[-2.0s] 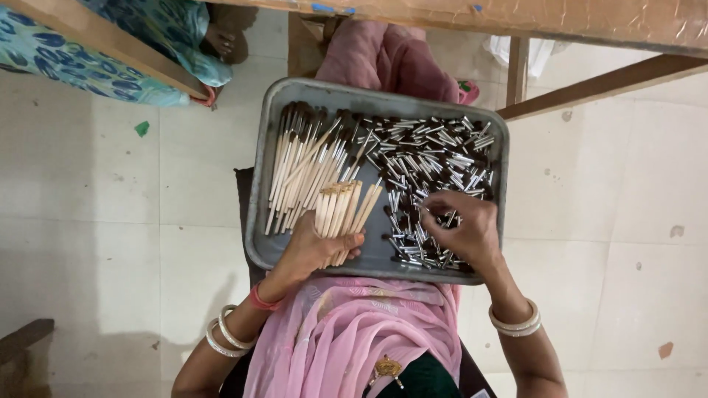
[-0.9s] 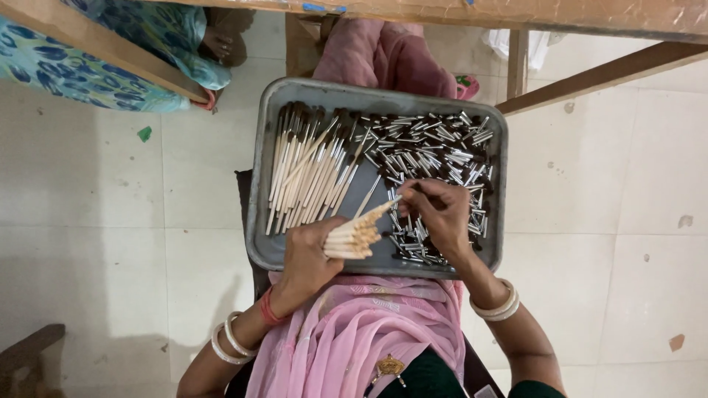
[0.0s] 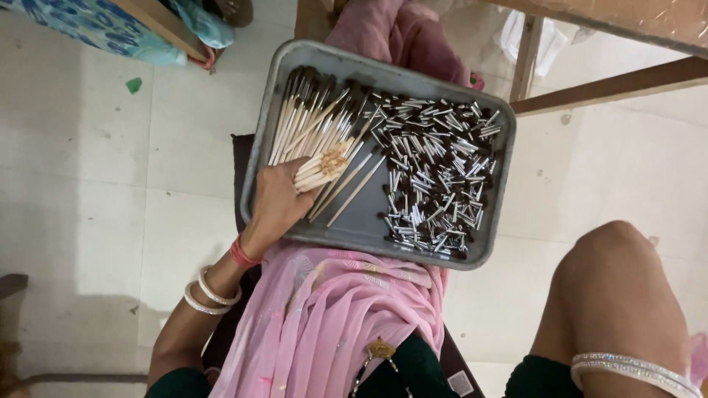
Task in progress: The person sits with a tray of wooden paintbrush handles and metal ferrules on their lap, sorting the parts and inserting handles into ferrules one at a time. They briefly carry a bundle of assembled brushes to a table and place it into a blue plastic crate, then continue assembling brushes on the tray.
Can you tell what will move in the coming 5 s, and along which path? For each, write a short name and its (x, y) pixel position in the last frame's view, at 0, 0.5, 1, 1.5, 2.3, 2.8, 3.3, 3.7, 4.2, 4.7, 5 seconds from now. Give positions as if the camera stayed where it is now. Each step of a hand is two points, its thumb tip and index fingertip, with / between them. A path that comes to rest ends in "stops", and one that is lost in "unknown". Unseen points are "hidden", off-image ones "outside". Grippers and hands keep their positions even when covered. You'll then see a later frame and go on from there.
bundle of wooden brush handles: (321, 167) (313, 167) (330, 186) (335, 193) (338, 207) (354, 238) (306, 197) (327, 215) (332, 214) (347, 218) (291, 180)
brush head with metal ferrule: hidden hidden hidden (428, 191) (410, 207) (392, 208) hidden hidden hidden hidden hidden
brush head with metal ferrule: hidden hidden hidden hidden hidden hidden (409, 178) (392, 197) (391, 210) (377, 184) hidden
left hand: (316, 182)/(317, 165) (324, 179)/(319, 162) (353, 193)/(354, 186) (357, 206)/(355, 205) (358, 230)/(358, 234) (365, 246)/(353, 217) (320, 213)/(323, 196) (346, 235)/(353, 219) (345, 238)/(355, 229) (340, 223)/(346, 203) (321, 193)/(322, 185)
right hand: (436, 214)/(432, 202) (430, 222)/(424, 206) (420, 202)/(427, 190) (433, 192)/(428, 182) (429, 198)/(418, 191) (414, 205)/(399, 197) (417, 183)/(409, 173) (411, 190)/(400, 183) (406, 197)/(395, 193) (393, 184)/(381, 168) (403, 194)/(387, 186)

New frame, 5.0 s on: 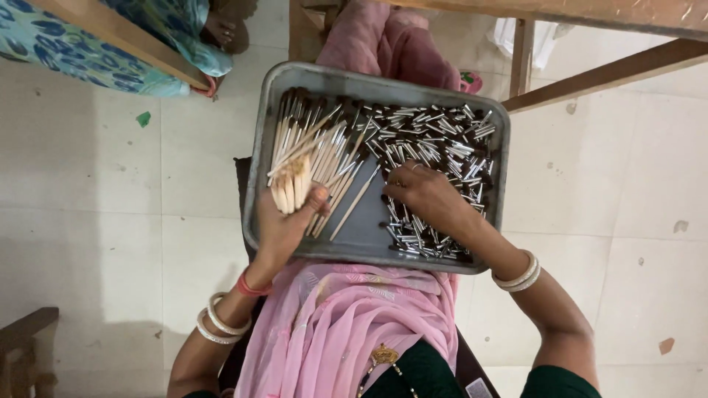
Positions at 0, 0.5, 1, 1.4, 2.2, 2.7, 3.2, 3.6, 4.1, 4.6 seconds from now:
bundle of wooden brush handles: (291, 185) (331, 206) (339, 211) (341, 212) (328, 199) (338, 217) (341, 213) (356, 224) (304, 185) (339, 207)
brush head with metal ferrule: hidden (403, 177) (409, 185) (410, 195) (374, 202) hidden hidden hidden hidden hidden
brush head with metal ferrule: hidden hidden hidden hidden hidden (420, 187) (413, 196) (392, 191) hidden hidden
left hand: (321, 195)/(322, 188) (351, 228)/(353, 208) (361, 228)/(362, 222) (357, 231)/(364, 223) (339, 218)/(340, 204) (360, 234)/(363, 231) (356, 231)/(368, 244) (350, 235)/(357, 213) (328, 196)/(335, 188) (357, 223)/(362, 215)
right hand: (404, 192)/(387, 185) (417, 184)/(405, 176) (417, 178)/(409, 174) (418, 184)/(410, 183) (400, 195)/(396, 178) (426, 182)/(418, 178) (420, 190)/(416, 185) (403, 182)/(398, 173) (413, 202)/(397, 194) (430, 198)/(411, 187)

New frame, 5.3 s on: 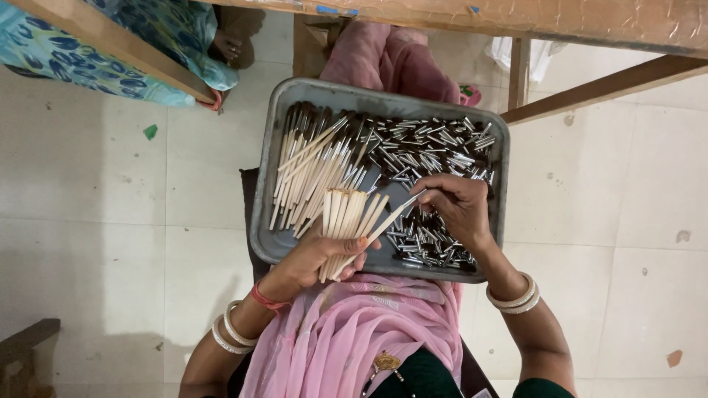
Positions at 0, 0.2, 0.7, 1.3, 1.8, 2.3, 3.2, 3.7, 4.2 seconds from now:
bundle of wooden brush handles: (347, 221) (347, 221) (330, 202) (335, 211) (347, 220) (359, 238) (338, 206) (346, 221) (348, 221)
brush head with metal ferrule: hidden hidden hidden hidden (428, 203) (405, 203) hidden hidden hidden
left hand: (365, 239)/(370, 223) (366, 241)/(369, 232) (326, 216)/(321, 187) (359, 218)/(360, 223) (369, 236)/(380, 249) (356, 240)/(364, 227) (359, 218)/(358, 204) (367, 235)/(373, 239) (367, 235)/(376, 252)
right hand: (420, 190)/(415, 189) (410, 191)/(406, 188) (439, 201)/(422, 195) (437, 199)/(428, 189) (441, 194)/(437, 191) (415, 194)/(415, 192) (433, 193)/(436, 183) (433, 187)/(430, 180) (436, 192)/(435, 185)

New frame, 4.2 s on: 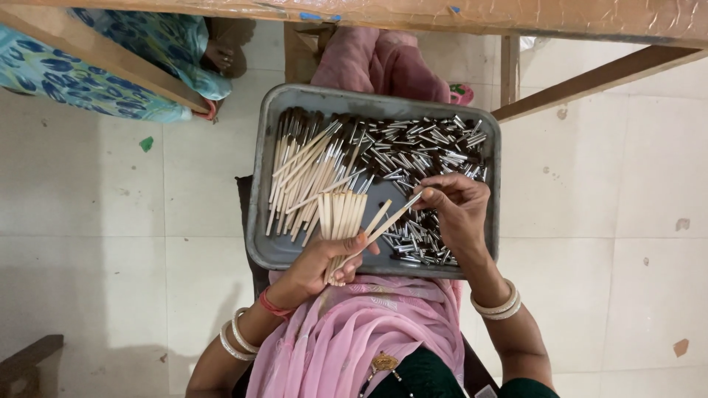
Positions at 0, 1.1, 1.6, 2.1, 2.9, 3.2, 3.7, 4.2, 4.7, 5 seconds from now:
bundle of wooden brush handles: (342, 221) (316, 207) (341, 226) (352, 236) (340, 216) (348, 223) (353, 232) (356, 234) (322, 209) (314, 207)
brush head with metal ferrule: hidden hidden (405, 203) (391, 206) hidden hidden hidden hidden hidden hidden
brush head with metal ferrule: hidden hidden hidden hidden hidden (427, 202) (410, 206) (399, 206) hidden hidden
left hand: (361, 235)/(372, 252) (323, 217)/(319, 195) (360, 237)/(366, 242) (357, 245)/(363, 233) (357, 230)/(362, 218) (362, 238)/(365, 221) (370, 247)/(375, 238) (358, 246)/(367, 230) (320, 219)/(314, 189) (337, 209)/(339, 210)
right hand: (428, 189)/(426, 182) (392, 219)/(396, 209) (417, 193)/(415, 185) (403, 197)/(403, 194) (420, 220)/(422, 212) (428, 202)/(431, 193) (423, 197)/(422, 190) (410, 198)/(412, 197) (438, 230)/(439, 224) (435, 228)/(441, 219)

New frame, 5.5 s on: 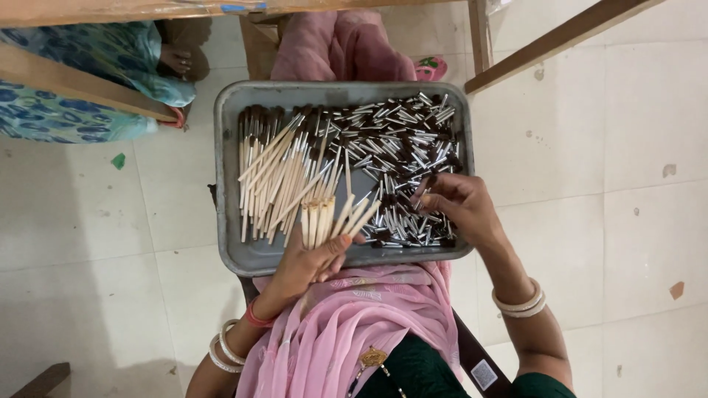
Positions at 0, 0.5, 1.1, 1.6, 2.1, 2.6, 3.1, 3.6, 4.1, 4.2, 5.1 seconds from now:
bundle of wooden brush handles: (324, 224) (327, 227) (338, 238) (325, 238) (347, 245) (293, 205) (319, 209) (330, 225) (326, 234) (325, 233) (306, 208)
brush head with metal ferrule: (420, 192) (403, 204) (368, 203) (386, 204) (375, 201) hidden hidden hidden hidden hidden hidden
brush head with metal ferrule: hidden hidden hidden hidden hidden hidden hidden (405, 199) (389, 209) (388, 210) hidden
left hand: (344, 234)/(354, 237) (348, 243)/(361, 244) (330, 236)/(327, 216) (344, 248)/(349, 258) (345, 254)/(349, 246) (316, 217)/(318, 210) (337, 217)/(343, 217) (338, 238)/(347, 241) (341, 250)/(350, 260) (338, 248)/(349, 257) (287, 220)/(289, 198)
right hand: (423, 197)/(420, 194) (410, 198)/(410, 189) (373, 204)/(374, 195) (395, 192)/(394, 187) (384, 199)/(385, 198) (415, 174)/(415, 161) (421, 192)/(428, 192) (413, 193)/(415, 183) (397, 201)/(401, 193) (398, 202)/(401, 194) (412, 175)/(412, 160)

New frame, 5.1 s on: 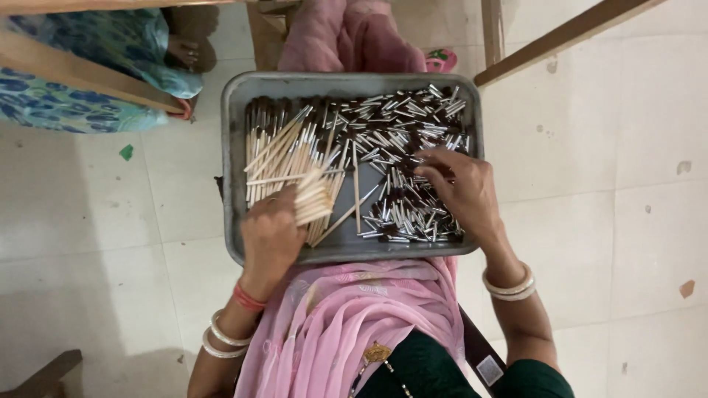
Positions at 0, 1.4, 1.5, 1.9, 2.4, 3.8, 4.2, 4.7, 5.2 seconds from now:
bundle of wooden brush handles: (313, 199) (331, 224) (330, 223) (330, 229) (317, 221) (262, 197) (329, 210) (338, 211) (335, 217)
brush head with metal ferrule: hidden (401, 211) (396, 214) (369, 200) hidden hidden hidden hidden hidden
brush head with metal ferrule: hidden hidden hidden hidden hidden hidden (418, 202) (437, 185) (399, 195)
left hand: (294, 211)/(296, 189) (355, 240)/(361, 255) (355, 239)/(361, 257) (322, 233)/(328, 215) (341, 231)/(354, 234) (298, 195)/(305, 187) (347, 222)/(352, 222) (350, 224)/(360, 232) (352, 232)/(359, 251)
right hand: (421, 167)/(420, 152) (411, 208)/(408, 198) (407, 210)/(403, 202) (392, 190)/(381, 182) (397, 195)/(391, 191) (395, 218)/(410, 211) (407, 207)/(412, 196) (422, 188)/(417, 182) (410, 186)/(407, 179)

